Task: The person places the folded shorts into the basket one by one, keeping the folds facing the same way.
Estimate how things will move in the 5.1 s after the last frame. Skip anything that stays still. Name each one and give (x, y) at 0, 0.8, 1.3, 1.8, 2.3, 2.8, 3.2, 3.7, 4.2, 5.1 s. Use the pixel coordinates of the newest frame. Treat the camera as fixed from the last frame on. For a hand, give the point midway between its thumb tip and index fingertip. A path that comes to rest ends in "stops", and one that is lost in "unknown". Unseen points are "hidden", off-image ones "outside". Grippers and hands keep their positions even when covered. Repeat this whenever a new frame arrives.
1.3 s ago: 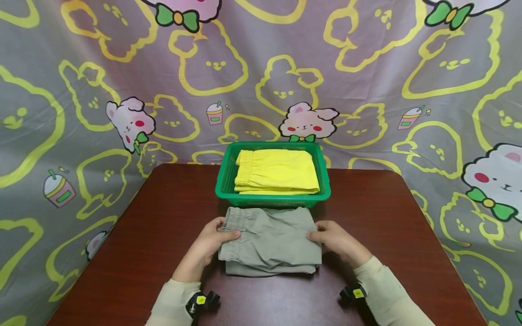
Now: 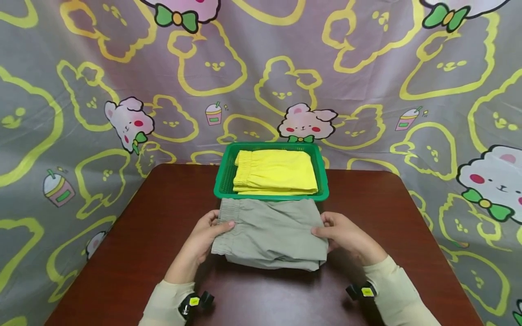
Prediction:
folded gray shorts: (270, 233) (269, 219) (270, 205) (271, 190) (274, 174) (274, 165) stops
left hand: (231, 220) (227, 205) (229, 189) (230, 174) (236, 158) (238, 149) (239, 145) (239, 142) (240, 143) (240, 147)
right hand: (313, 230) (316, 217) (318, 204) (316, 188) (317, 174) (315, 163) (313, 158) stops

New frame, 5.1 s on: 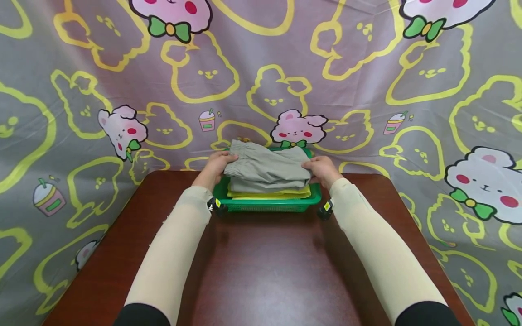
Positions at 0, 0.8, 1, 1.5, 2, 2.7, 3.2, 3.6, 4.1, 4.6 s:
left hand: (234, 153) (234, 157) (234, 158) (233, 159) (234, 162) (234, 166) (230, 165) (228, 160) (229, 159) (231, 165)

